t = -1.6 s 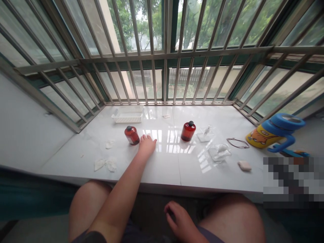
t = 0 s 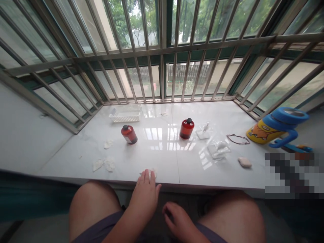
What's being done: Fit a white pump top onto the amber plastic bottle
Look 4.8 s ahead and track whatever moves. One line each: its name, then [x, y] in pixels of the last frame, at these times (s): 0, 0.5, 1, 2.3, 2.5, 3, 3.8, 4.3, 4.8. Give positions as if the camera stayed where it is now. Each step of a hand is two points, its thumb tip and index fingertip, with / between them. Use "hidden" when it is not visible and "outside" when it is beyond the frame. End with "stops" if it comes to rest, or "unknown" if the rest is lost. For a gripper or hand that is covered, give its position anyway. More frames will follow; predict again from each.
white tissue wipe: [149, 174] [150, 132] [158, 173] [165, 170] [157, 144] [166, 142] [161, 132] [180, 165] [171, 146]
left hand: [156, 186]/[153, 172] [156, 134]/[152, 130] [167, 187]/[164, 171] [172, 181]/[168, 168] [165, 151]/[160, 142] [174, 149]/[170, 142] [168, 135]/[164, 130] [190, 177]/[184, 162] [180, 154]/[175, 144]

